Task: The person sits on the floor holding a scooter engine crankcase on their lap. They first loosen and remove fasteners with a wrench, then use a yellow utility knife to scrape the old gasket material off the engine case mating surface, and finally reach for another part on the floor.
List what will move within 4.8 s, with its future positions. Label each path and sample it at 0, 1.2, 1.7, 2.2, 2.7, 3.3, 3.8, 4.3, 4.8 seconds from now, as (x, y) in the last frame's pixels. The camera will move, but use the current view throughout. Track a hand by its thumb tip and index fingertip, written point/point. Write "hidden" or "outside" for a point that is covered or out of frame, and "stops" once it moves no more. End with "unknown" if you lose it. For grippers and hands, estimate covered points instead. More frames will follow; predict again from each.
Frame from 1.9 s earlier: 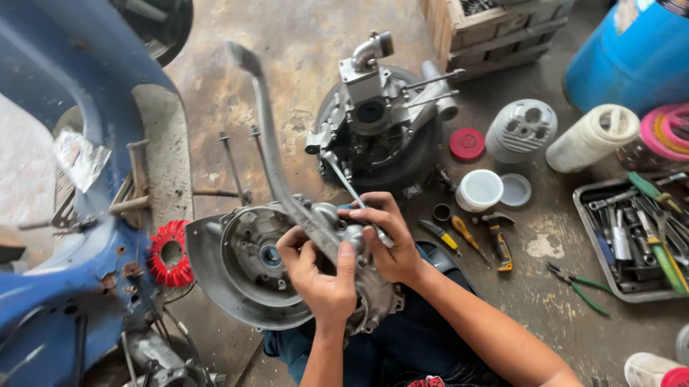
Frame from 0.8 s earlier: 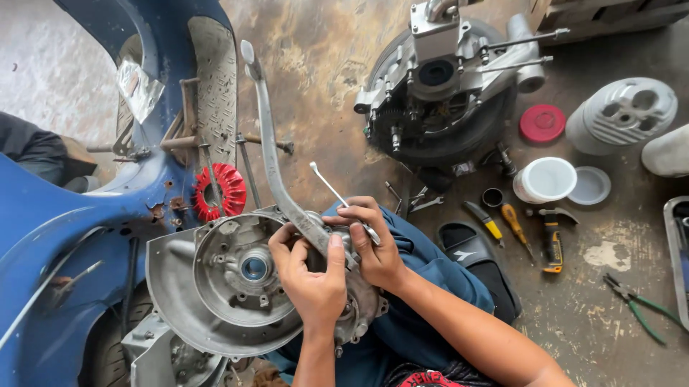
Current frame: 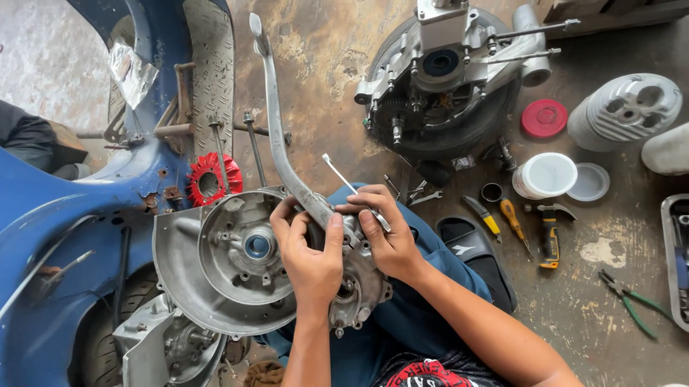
silver crankcase half with kick-start lever: (285, 261) (337, 215) (310, 282) (280, 384) (317, 363) (455, 334) (550, 299) (535, 246) (539, 239)
silver combination wrench: (357, 193) hidden (450, 275) outside (431, 359) (559, 344) (669, 323) (623, 254) (625, 250)
left hand: (340, 215)/(328, 213) (391, 323)/(386, 256) (375, 380)/(374, 315) outside outside/(359, 356) (390, 254)/(403, 272) (504, 231)/(502, 248) (504, 209)/(496, 223) (512, 207)/(522, 203)
right hand: (360, 213)/(343, 199) (476, 260)/(463, 202) (455, 350)/(422, 242) outside outside/(433, 355) (545, 383)/(549, 364) (644, 364)/(652, 344) (618, 301)/(611, 278) (617, 293)/(622, 274)

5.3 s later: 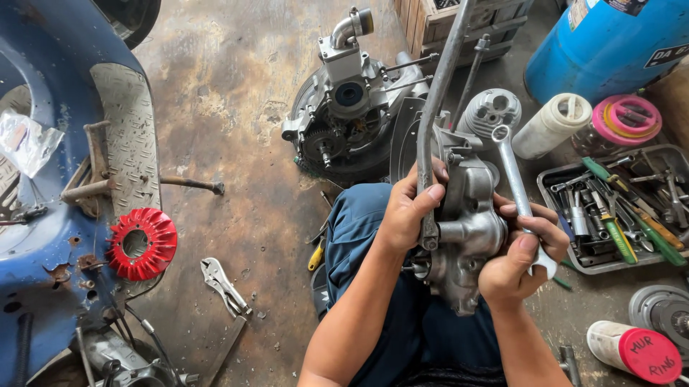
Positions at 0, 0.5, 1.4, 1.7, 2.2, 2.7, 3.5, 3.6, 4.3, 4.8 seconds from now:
silver crankcase half with kick-start lever: (465, 213) (467, 214) (468, 218) (470, 219) (470, 221) (469, 220) (473, 224) (471, 224) (462, 219) (462, 217)
silver combination wrench: (522, 201) (524, 204) (586, 233) (524, 264) (501, 266) (500, 269) (492, 291) (488, 289) (465, 297) (441, 306)
left hand: (439, 189)/(442, 190) (442, 193)/(447, 187) (454, 201)/(453, 206) (455, 202)/(447, 215) (453, 203)/(454, 207) (439, 191)/(465, 188) (462, 192)/(472, 162) (459, 191)/(468, 158) (443, 183)/(458, 151) (434, 180)/(452, 174)
right hand: (526, 234)/(526, 222) (527, 239)/(528, 226) (543, 265)/(535, 256) (508, 283)/(505, 259) (517, 284)/(491, 265) (515, 282)/(498, 262) (495, 296)/(504, 325) (492, 293)/(496, 320) (473, 304)/(467, 327) (446, 317)/(436, 338)

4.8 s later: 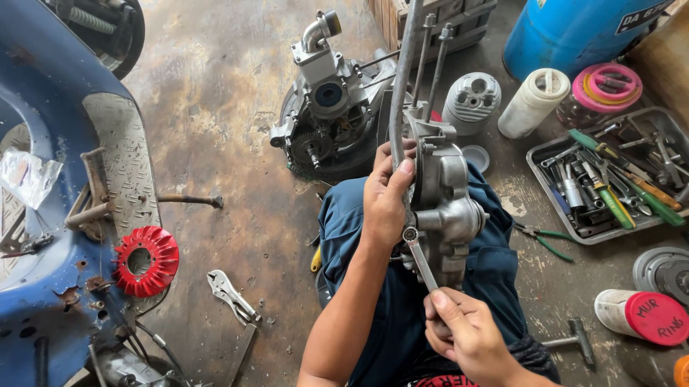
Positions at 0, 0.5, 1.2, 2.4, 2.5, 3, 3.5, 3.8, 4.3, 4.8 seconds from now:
silver crankcase half with kick-start lever: (439, 198) (445, 201) (457, 199) (453, 198) (452, 198) (452, 200) (452, 200) (452, 200) (450, 200) (445, 196)
silver combination wrench: (434, 288) (418, 296) (528, 244) (522, 203) (521, 203) (521, 204) (521, 204) (522, 204) (523, 205) (505, 200)
left hand: (408, 165)/(426, 158) (410, 168)/(431, 156) (421, 170)/(432, 132) (433, 166)/(435, 182) (430, 167)/(435, 182) (431, 169)/(437, 180) (429, 169)/(436, 181) (427, 168)/(433, 178) (415, 134)/(394, 104) (407, 95)/(410, 74)
right hand: (439, 298)/(432, 319) (420, 305)/(408, 326) (516, 257)/(507, 251) (481, 214)/(502, 220) (481, 214)/(500, 220) (482, 214)/(499, 221) (482, 216)/(499, 223) (482, 215)/(501, 223) (474, 218)/(500, 224) (450, 221)/(484, 226)

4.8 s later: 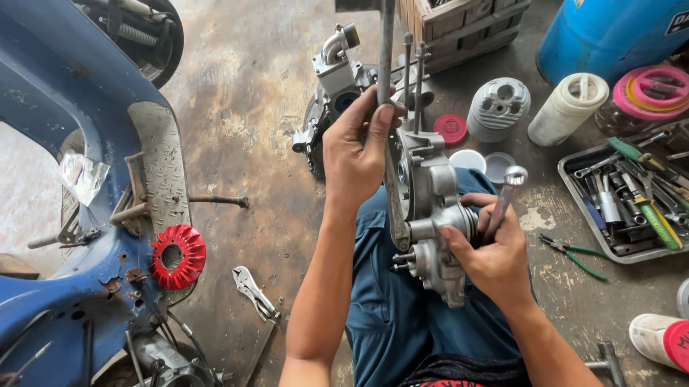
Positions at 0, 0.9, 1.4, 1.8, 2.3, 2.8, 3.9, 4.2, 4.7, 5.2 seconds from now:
silver combination wrench: (500, 211) (510, 209) (508, 218) (511, 219) (513, 216) (506, 213) (506, 214) (507, 213) (506, 213) (457, 277)
left hand: (389, 108)/(393, 87) (398, 120)/(382, 84) (392, 129)/(380, 97) (386, 132)/(372, 98) (387, 128)/(382, 100) (388, 147)/(397, 128) (386, 173)/(410, 153) (389, 174)/(409, 154) (387, 174)/(410, 153) (386, 172)/(409, 167)
right hand: (443, 230)/(478, 236) (448, 217)/(485, 223) (446, 219)/(482, 233) (443, 227)/(479, 225) (453, 220)/(487, 231) (450, 219)/(479, 225) (451, 224)/(477, 223) (451, 223)/(477, 222) (450, 223)/(477, 226) (455, 283)/(436, 285)

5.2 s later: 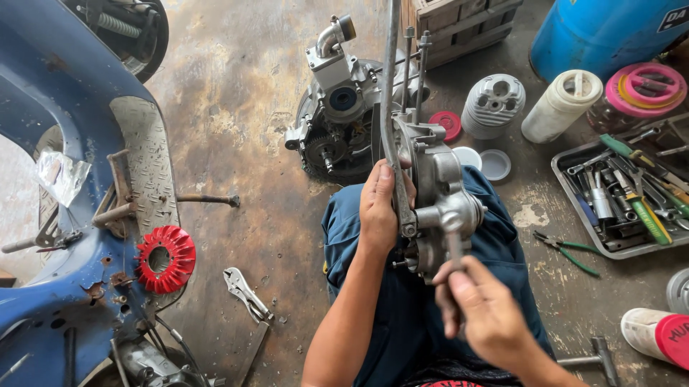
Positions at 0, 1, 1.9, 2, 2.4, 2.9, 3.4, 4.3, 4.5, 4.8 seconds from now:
silver combination wrench: (458, 274) (410, 299) (449, 284) (454, 286) (478, 223) (407, 175) (348, 254) (488, 270) (503, 262) (475, 255)
left hand: (386, 169)/(409, 164) (388, 170)/(408, 168) (384, 171)/(406, 172) (388, 172)/(410, 173) (384, 172)/(409, 173) (387, 172)/(408, 169) (400, 197)/(392, 176) (426, 253)/(428, 236) (429, 248)/(421, 236) (397, 241)/(392, 196)
right hand: (456, 281)/(437, 283) (408, 287)/(388, 297) (467, 305)/(445, 306) (469, 309)/(450, 307) (530, 224)/(517, 212) (392, 158)/(397, 124) (340, 260)/(321, 242) (448, 266)/(444, 249) (463, 238)/(451, 229) (416, 240)/(424, 226)

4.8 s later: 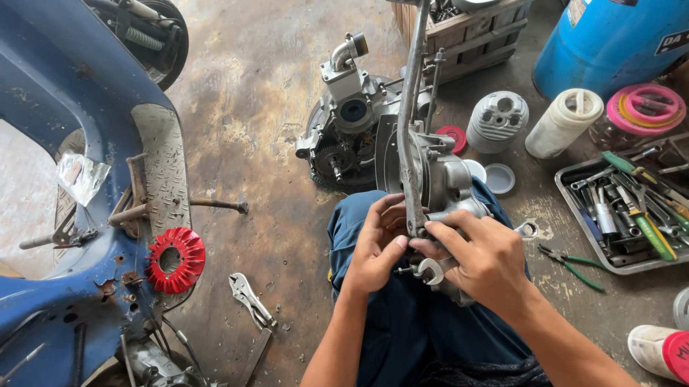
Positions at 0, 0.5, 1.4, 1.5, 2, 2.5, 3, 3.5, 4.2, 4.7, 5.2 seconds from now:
silver crankcase half with kick-start lever: (441, 204) (440, 204) (440, 204) (439, 204) (438, 206) (437, 209) (437, 209) (437, 209) (435, 212) stops
silver combination wrench: (478, 252) (471, 254) (463, 256) (463, 257) (466, 259) (469, 256) (463, 262) (462, 266) (463, 259) (431, 270) (498, 231)
left hand: (403, 239)/(399, 196) (406, 234)/(413, 217) (401, 220)/(416, 218) (402, 220)/(417, 219) (402, 224)/(413, 219) (402, 226)/(413, 222) (401, 221)/(414, 219) (402, 225)/(412, 219) (422, 301)/(413, 245) (371, 228)/(378, 228) (412, 243)/(415, 243)
right hand: (422, 236)/(429, 223) (417, 238)/(431, 234) (415, 236)/(423, 235) (427, 244)/(416, 238) (415, 246)/(414, 232) (408, 243)/(427, 235) (414, 242)/(414, 237) (436, 259)/(413, 235) (433, 243)/(432, 224) (506, 213)/(489, 235) (449, 250)/(429, 236)

